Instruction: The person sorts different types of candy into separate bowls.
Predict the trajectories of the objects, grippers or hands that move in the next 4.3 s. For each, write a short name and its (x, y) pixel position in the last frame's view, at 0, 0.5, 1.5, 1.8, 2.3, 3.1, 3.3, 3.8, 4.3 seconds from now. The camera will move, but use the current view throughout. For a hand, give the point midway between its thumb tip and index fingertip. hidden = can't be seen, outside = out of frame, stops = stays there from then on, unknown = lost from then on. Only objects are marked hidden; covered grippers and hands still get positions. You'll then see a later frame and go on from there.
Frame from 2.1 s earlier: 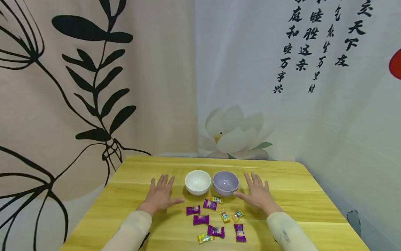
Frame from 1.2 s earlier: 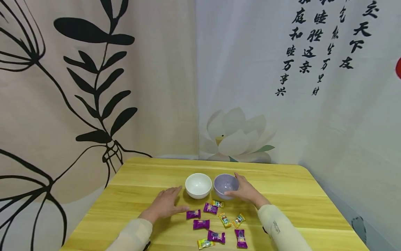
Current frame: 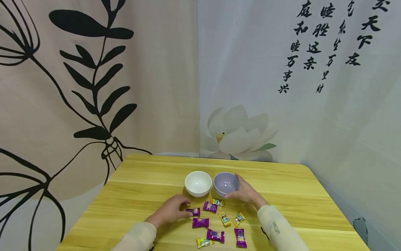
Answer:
purple wrapped candy: (194, 212) (193, 213) (190, 212) (194, 207) (205, 186) (227, 181) (224, 189) stops
left hand: (188, 209) (189, 212) (187, 210) (190, 205) (200, 186) (222, 178) (221, 179) (217, 177) (207, 184)

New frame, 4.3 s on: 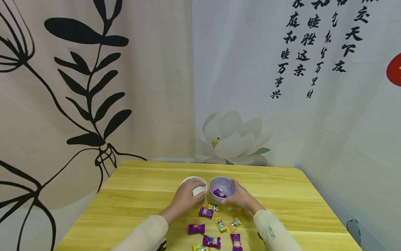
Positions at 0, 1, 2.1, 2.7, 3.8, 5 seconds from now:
purple wrapped candy: (196, 229) (196, 229) (197, 229) (198, 225) (204, 206) (218, 179)
left hand: (203, 188) (194, 219) (194, 230) (195, 227) (202, 208) (215, 181)

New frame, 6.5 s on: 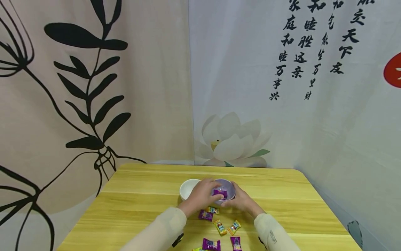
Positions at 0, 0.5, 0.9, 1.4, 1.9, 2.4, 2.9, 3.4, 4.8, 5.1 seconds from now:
purple wrapped candy: (211, 245) (211, 245) (211, 245) (211, 245) (212, 245) (213, 244) (213, 244) (214, 242) (212, 196) (215, 188)
left hand: (219, 191) (212, 205) (206, 216) (207, 234) (208, 241) (207, 243) (208, 243) (209, 242) (209, 196) (212, 187)

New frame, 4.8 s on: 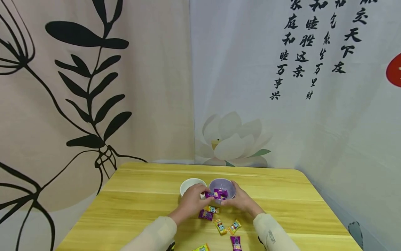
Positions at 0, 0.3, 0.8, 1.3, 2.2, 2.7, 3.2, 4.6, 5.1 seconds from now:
purple wrapped candy: (212, 195) (215, 187) (219, 182) (221, 193) stops
left hand: (209, 196) (212, 187) (216, 182) (217, 183) (216, 193) (208, 213) (204, 216) stops

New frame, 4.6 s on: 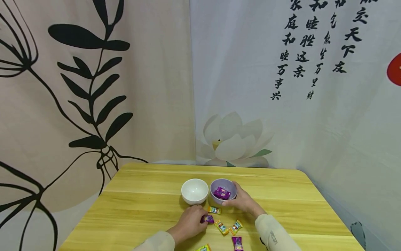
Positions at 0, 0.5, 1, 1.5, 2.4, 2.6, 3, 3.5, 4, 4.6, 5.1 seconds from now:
purple wrapped candy: (209, 219) (207, 218) (209, 212) (209, 200) (219, 182) (220, 180) (223, 192) stops
left hand: (203, 219) (203, 218) (204, 212) (206, 200) (216, 181) (216, 180) (217, 180) (219, 186) (220, 208) (232, 235) (234, 244)

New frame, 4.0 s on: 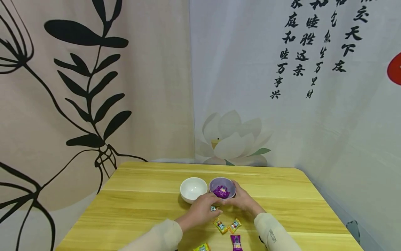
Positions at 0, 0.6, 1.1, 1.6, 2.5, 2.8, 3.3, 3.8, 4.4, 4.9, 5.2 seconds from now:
purple wrapped candy: (236, 243) (236, 243) (236, 243) (236, 245) (231, 240) (225, 229) (217, 211) (213, 192) (216, 183) (223, 192) (223, 192)
left hand: (219, 207) (230, 233) (233, 243) (233, 245) (227, 240) (220, 230) (214, 212) (210, 192) (213, 183) (218, 182) (214, 179)

